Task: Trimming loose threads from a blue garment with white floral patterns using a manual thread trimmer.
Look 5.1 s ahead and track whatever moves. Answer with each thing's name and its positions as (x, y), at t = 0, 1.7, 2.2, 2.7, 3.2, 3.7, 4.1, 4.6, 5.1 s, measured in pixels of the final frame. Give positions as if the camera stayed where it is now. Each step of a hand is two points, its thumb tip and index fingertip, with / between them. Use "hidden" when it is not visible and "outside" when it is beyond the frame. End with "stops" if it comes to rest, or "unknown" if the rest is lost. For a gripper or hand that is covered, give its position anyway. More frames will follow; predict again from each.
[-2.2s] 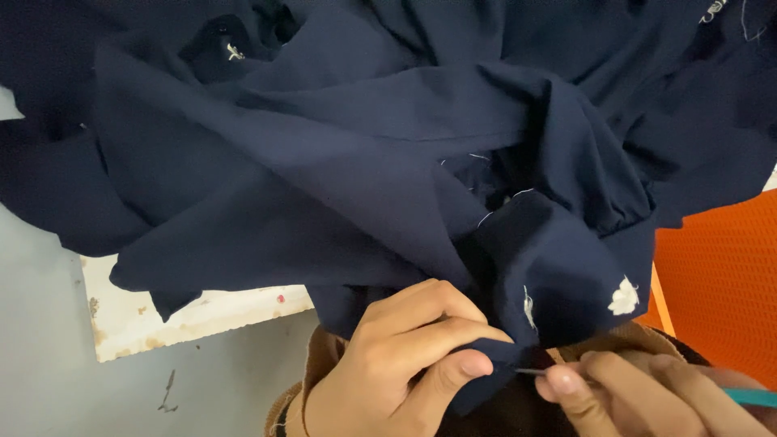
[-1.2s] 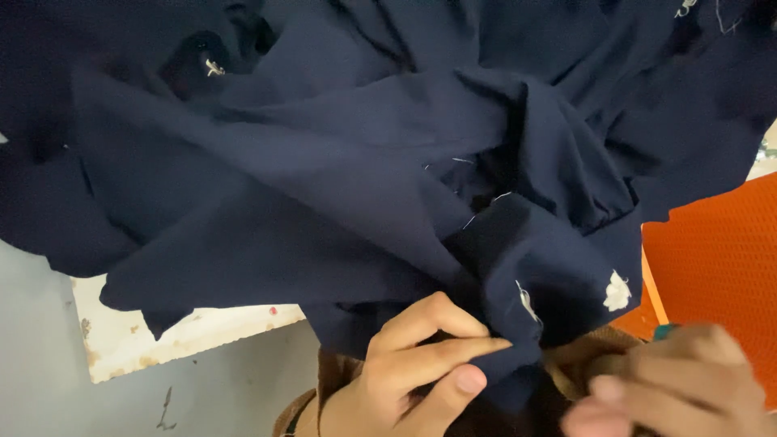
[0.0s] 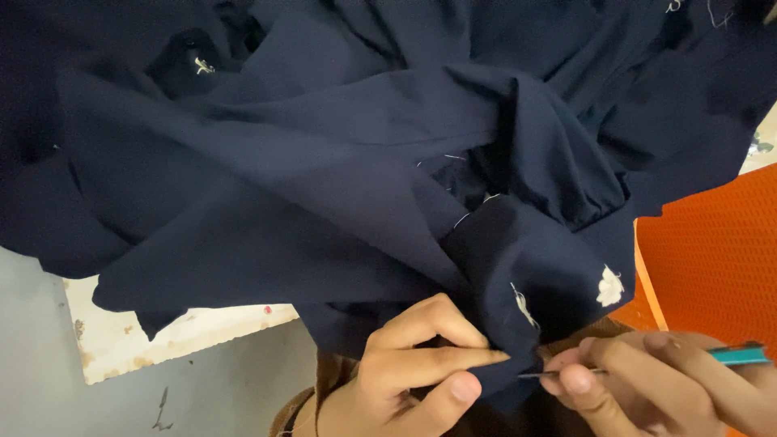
navy blue garment with white floral embroidery: (382, 172) (384, 168) (386, 177) (385, 178) (383, 182) (387, 183) (383, 191) (384, 187) (374, 185)
teal-handled thread trimmer: (643, 365) (658, 382) (588, 395) (611, 330) (589, 419) (531, 332) (605, 396) (581, 431) (609, 353)
left hand: (468, 379)/(513, 359) (472, 362)/(509, 343) (476, 368)/(508, 346) (460, 394)/(425, 354) (471, 393)/(439, 353) (450, 417)/(424, 368) (421, 374)/(434, 335) (483, 395)/(477, 352) (455, 369)/(454, 323)
right hand: (557, 382)/(561, 368) (699, 395)/(685, 394) (547, 372)/(567, 416) (547, 320)/(567, 288) (526, 393)/(514, 393) (491, 360)/(455, 304) (544, 366)/(530, 357) outside/(515, 410) (549, 393)/(543, 353)

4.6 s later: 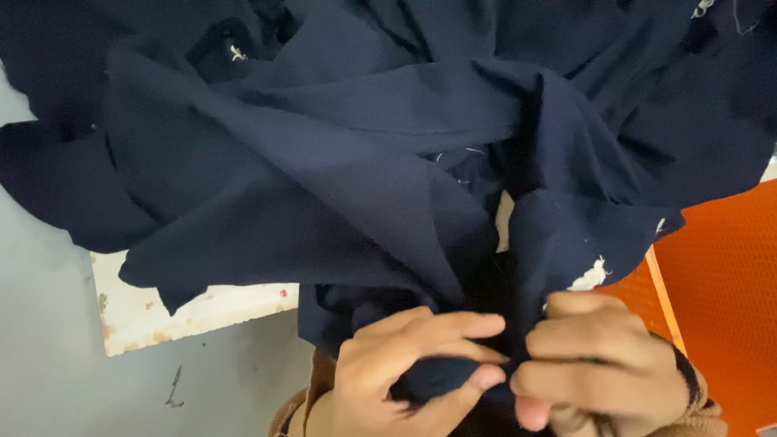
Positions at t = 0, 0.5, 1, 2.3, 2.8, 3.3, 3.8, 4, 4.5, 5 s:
navy blue garment with white floral embroidery: (408, 165) (400, 160) (400, 165) (380, 169) (386, 162) (389, 162) (384, 166) (394, 160) (395, 162) (386, 162)
teal-handled thread trimmer: (589, 401) (618, 330) (537, 308) (599, 324) (605, 298) (486, 354) (572, 358) (607, 344) (543, 374) (603, 343)
left hand: (496, 361)/(492, 318) (470, 334)/(471, 290) (459, 397)/(470, 336) (465, 371)/(411, 368) (489, 397)/(444, 368) (419, 372)/(350, 388) (446, 356)/(446, 331) (422, 331)/(433, 336) (451, 324)/(456, 313) (447, 330)/(454, 317)
right hand: (530, 406)/(525, 382) (559, 367)/(554, 331) (515, 364)/(486, 311) (517, 350)/(523, 346) (629, 413)/(577, 302) (452, 401)/(424, 323) (480, 383)/(490, 349) (542, 333)/(528, 323) (479, 331)/(481, 320) (583, 368)/(586, 298)

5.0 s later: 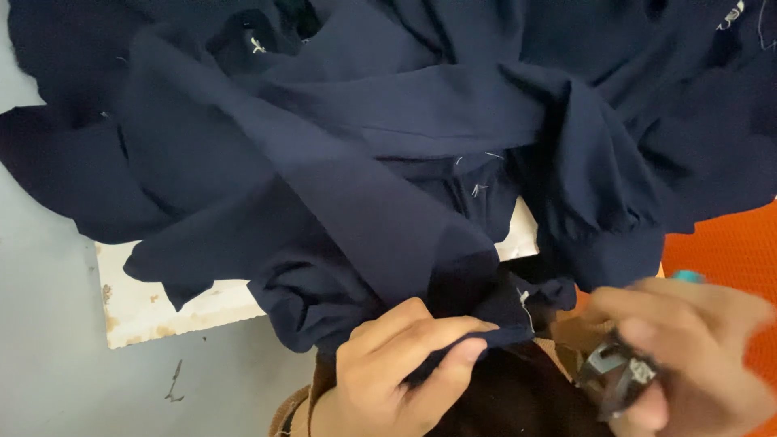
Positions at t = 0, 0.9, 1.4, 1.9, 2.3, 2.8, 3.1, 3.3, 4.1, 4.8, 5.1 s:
teal-handled thread trimmer: (634, 358) (712, 383) (680, 362) (646, 399) (658, 386) (575, 405) (681, 369) (558, 349) (645, 367) (681, 308) (565, 345)
left hand: (477, 338)/(484, 325) (457, 367)/(490, 369) (478, 359)/(511, 379) (456, 371)/(489, 362) (461, 392)/(488, 376) (490, 381)/(504, 379) (490, 378)/(501, 381) (470, 373)/(477, 374) (426, 319)/(425, 308) (385, 323)/(338, 336) (427, 323)/(353, 371)
right hand: (613, 382)/(615, 311) (653, 337)/(651, 324) (618, 350)/(563, 338) (543, 386)/(608, 349) (596, 370)/(607, 369) (509, 364)/(521, 351) (611, 339)/(662, 314) (540, 355)/(556, 321) (600, 332)/(563, 302) (617, 313)/(617, 295) (569, 356)/(563, 296)

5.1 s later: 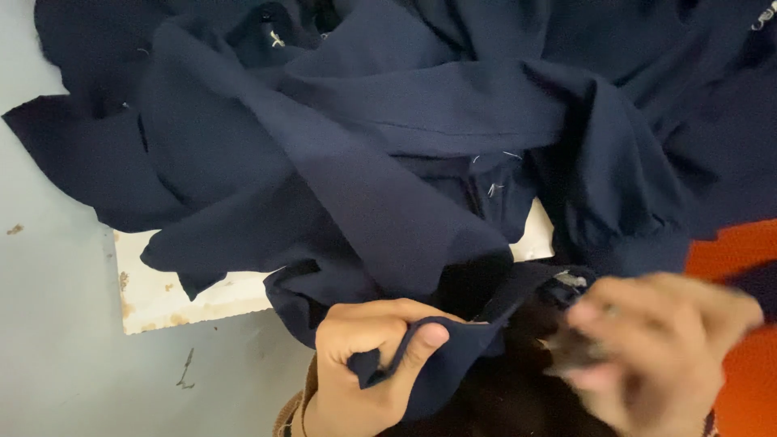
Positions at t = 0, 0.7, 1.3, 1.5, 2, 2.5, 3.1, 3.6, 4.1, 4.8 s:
navy blue garment with white floral embroidery: (439, 161) (442, 166) (439, 163) (443, 166) (439, 166) (437, 166) (445, 171) (446, 176) (444, 169) (465, 172)
teal-handled thread trimmer: (583, 352) (571, 344) (633, 368) (582, 415) (607, 423) (641, 350) (647, 410) (725, 401) outside outside
left hand: (442, 324)/(366, 370) (449, 320)/(387, 342) (494, 333)/(502, 344) (494, 326)/(505, 341) (522, 342)/(510, 359) (494, 337)/(499, 354) (498, 341)/(499, 358) (457, 315)/(417, 337) (427, 298)/(403, 319) (537, 348)/(445, 384)
right hand: (587, 364)/(581, 301) (505, 345)/(529, 311) (574, 357)/(577, 346) (494, 349)/(526, 337) (545, 377)/(537, 372) (594, 367)/(597, 341) (611, 411)/(609, 337) (651, 356)/(626, 337) outside/(754, 296) (598, 387)/(593, 372)

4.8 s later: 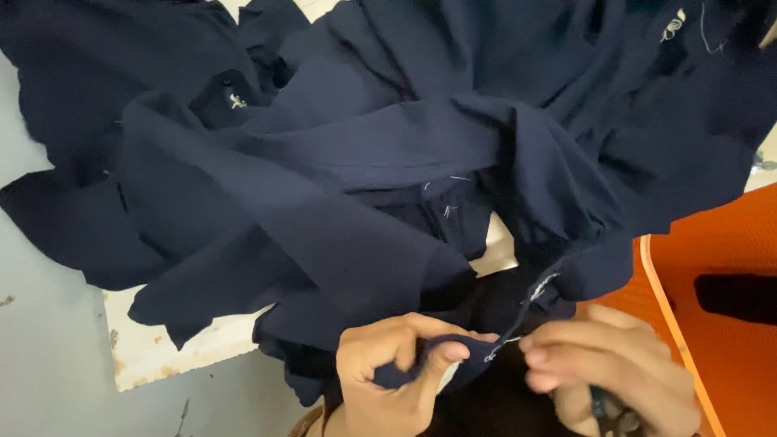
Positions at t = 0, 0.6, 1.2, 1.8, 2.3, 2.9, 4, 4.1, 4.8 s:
navy blue garment with white floral embroidery: (393, 194) (409, 193) (400, 195) (386, 192) (387, 191) (382, 196) (379, 204) (379, 203) (382, 194)
teal-handled thread trimmer: (609, 413) (617, 378) (623, 347) (601, 349) (567, 370) (704, 271) (628, 269) (643, 332) (563, 374)
left hand: (468, 341)/(396, 385) (472, 332)/(409, 382) (451, 345)/(402, 404) (453, 345)/(416, 406) (460, 336)/(482, 346) (428, 353)/(404, 385) (372, 328)/(354, 349) (381, 324)/(359, 351) (428, 339)/(408, 355)
right hand: (528, 370)/(524, 357) (613, 429)/(600, 399) (572, 372)/(556, 343) (607, 324)/(523, 344) (514, 366)/(545, 358) (643, 266)/(601, 239) (593, 211)/(589, 224) (589, 271)/(582, 279) (490, 333)/(505, 316)

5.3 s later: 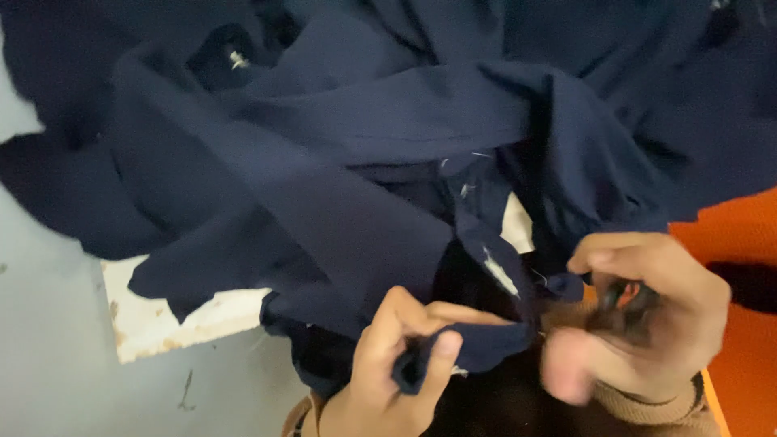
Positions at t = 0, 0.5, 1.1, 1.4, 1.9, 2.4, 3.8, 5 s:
navy blue garment with white floral embroidery: (406, 169) (409, 175) (414, 175) (410, 177) (421, 184) (436, 181) (427, 174) (429, 168)
teal-handled thread trimmer: (625, 303) (651, 352) (604, 349) (606, 376) outside (732, 335) (623, 393) (665, 266)
left hand: (452, 336)/(428, 348) (446, 339)/(424, 356) (367, 323)/(372, 325) (471, 423)/(492, 361) (490, 347)/(507, 348) (564, 373)/(574, 366) (458, 307)/(458, 320) (447, 328)/(446, 330)
right hand: (556, 368)/(597, 266) (569, 353)/(556, 347) (515, 356)/(522, 344) (544, 363)/(529, 350) (502, 368)/(532, 358) (726, 364)/(722, 369) (511, 364)/(567, 331) (652, 232)/(644, 232)

